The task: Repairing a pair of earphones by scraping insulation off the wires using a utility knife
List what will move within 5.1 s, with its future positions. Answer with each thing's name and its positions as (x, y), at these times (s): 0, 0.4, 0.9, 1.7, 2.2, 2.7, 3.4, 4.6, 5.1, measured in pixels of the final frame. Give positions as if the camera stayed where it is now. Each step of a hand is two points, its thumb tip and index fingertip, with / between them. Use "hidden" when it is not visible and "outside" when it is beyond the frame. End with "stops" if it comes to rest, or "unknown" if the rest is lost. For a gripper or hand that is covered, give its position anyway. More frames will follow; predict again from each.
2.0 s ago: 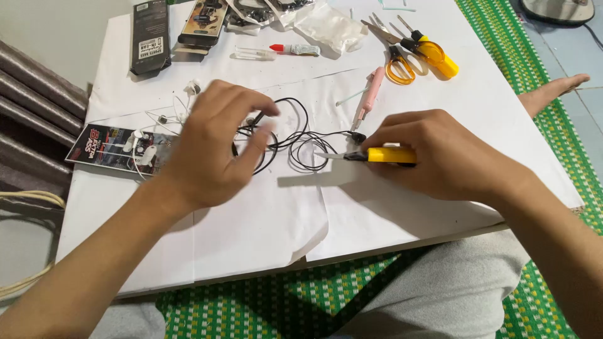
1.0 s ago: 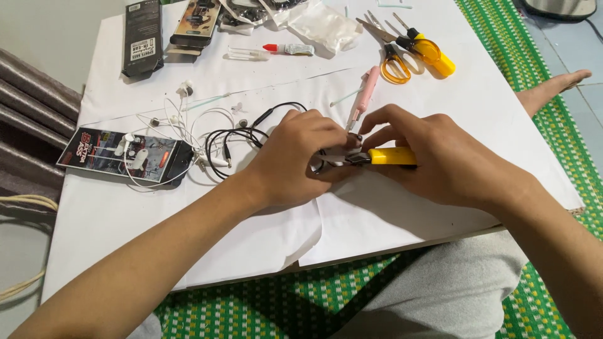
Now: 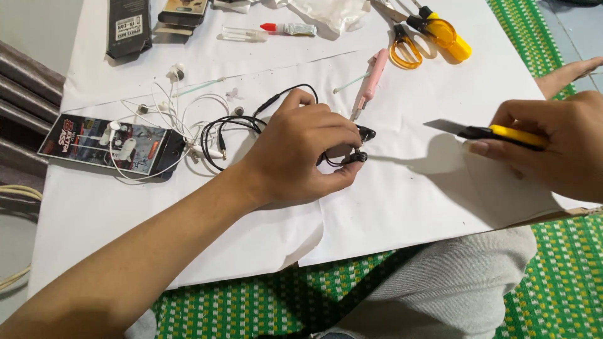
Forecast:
yellow and black utility knife: (504, 135) (464, 150) (439, 150) (429, 192) (432, 191) (479, 137) (428, 160) (417, 158) (418, 158)
right hand: (479, 150)/(496, 147) (463, 155)/(466, 147) (437, 161)/(438, 141) (417, 218)/(378, 158) (420, 215)/(379, 157) (477, 151)/(475, 136) (435, 170)/(426, 155) (425, 166)/(427, 158) (422, 166)/(433, 154)

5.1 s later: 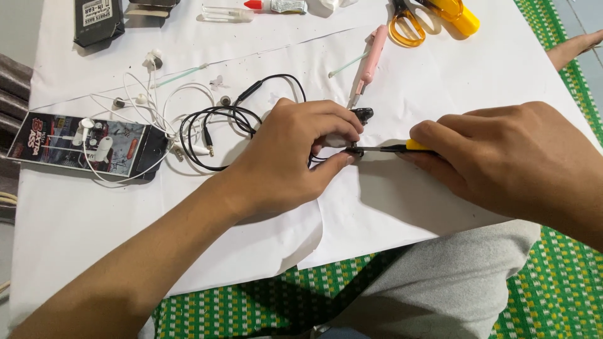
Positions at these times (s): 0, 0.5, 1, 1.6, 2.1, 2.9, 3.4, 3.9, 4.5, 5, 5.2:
yellow and black utility knife: (415, 147) (416, 153) (408, 148) (407, 146) (410, 147) (402, 141) (404, 143) (402, 142) (396, 143) (411, 138) (408, 138)
left hand: (348, 161)/(353, 151) (349, 171)/(353, 152) (350, 159)/(357, 149) (355, 159)/(361, 153) (370, 168)/(370, 144) (357, 152)/(361, 141) (357, 154)/(357, 146) (353, 158)/(350, 148) stops
right hand: (419, 155)/(430, 142) (422, 159)/(433, 150) (416, 159)/(432, 151) (418, 158)/(438, 154) (418, 158)/(440, 153) (412, 143)/(424, 133) (422, 150)/(418, 131) (416, 147)/(420, 137) (404, 150)/(417, 139) (421, 145)/(424, 134) (427, 149)/(411, 128)

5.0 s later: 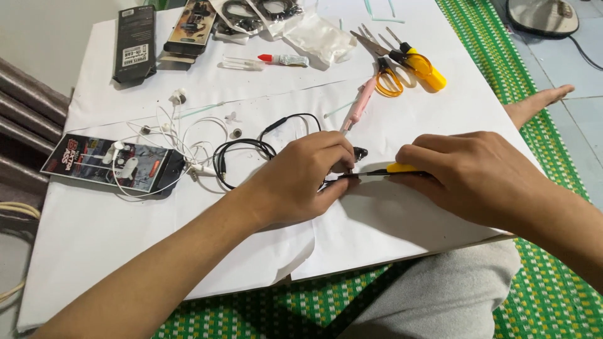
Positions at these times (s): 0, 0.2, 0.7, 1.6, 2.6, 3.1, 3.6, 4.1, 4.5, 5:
yellow and black utility knife: (398, 169) (396, 170) (393, 172) (381, 172) (391, 173) (399, 170) (405, 172) (407, 169) (412, 169) (405, 171)
right hand: (406, 176)/(408, 167) (412, 179)/(398, 162) (410, 182)/(397, 163) (394, 178)/(382, 160) (407, 186)/(391, 160) (428, 187)/(399, 170) (446, 189)/(399, 147) (437, 183)/(408, 162) (443, 181)/(413, 157) (430, 184)/(408, 161)

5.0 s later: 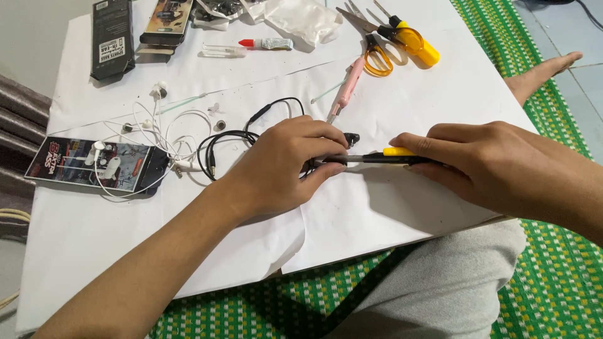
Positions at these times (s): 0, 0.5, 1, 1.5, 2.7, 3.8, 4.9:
yellow and black utility knife: (398, 155) (401, 156) (406, 157) (405, 156) (393, 158) (393, 159) (376, 161)
right hand: (425, 167)/(401, 144) (430, 168)/(404, 143) (436, 169)/(408, 146) (437, 171)/(408, 143) (420, 171)/(398, 146) (420, 173)/(397, 149) (405, 175)/(380, 150)

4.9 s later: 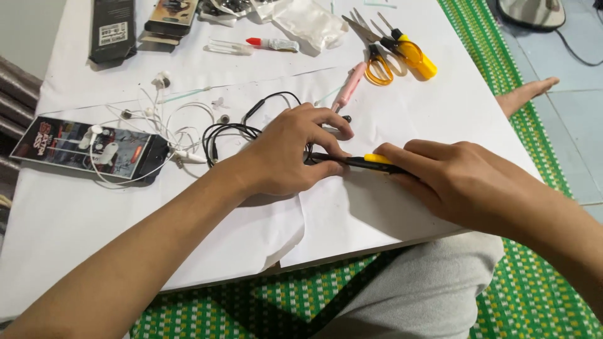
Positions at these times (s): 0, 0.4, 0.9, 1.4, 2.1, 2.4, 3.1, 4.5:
yellow and black utility knife: (377, 163) (387, 163) (393, 165) (395, 165) (385, 164) (388, 165) (443, 173) (445, 176)
right hand: (404, 178)/(381, 153) (416, 180)/(391, 154) (424, 183)/(394, 156) (428, 183)/(396, 158) (416, 180)/(388, 157) (422, 182)/(393, 159) (473, 192)/(447, 163) (462, 192)/(438, 161)

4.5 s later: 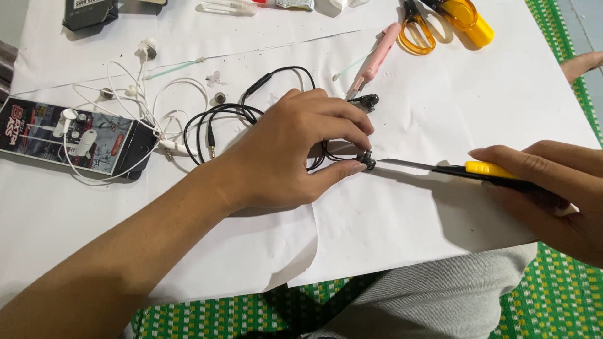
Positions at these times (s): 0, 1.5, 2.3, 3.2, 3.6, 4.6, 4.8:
yellow and black utility knife: (481, 171) (469, 171) (462, 174) (417, 169) (429, 171) (438, 162) (436, 162)
left hand: (353, 171)/(362, 159) (356, 166)/(367, 157) (357, 164)/(361, 162) (347, 160)/(365, 149) (362, 170)/(371, 142) (365, 167)/(374, 154) (365, 166)/(374, 155)
right hand: (501, 192)/(475, 154) (495, 194)/(467, 152) (490, 197)/(462, 157) (434, 196)/(426, 150) (452, 198)/(443, 154) (466, 186)/(443, 143) (463, 184)/(442, 140)

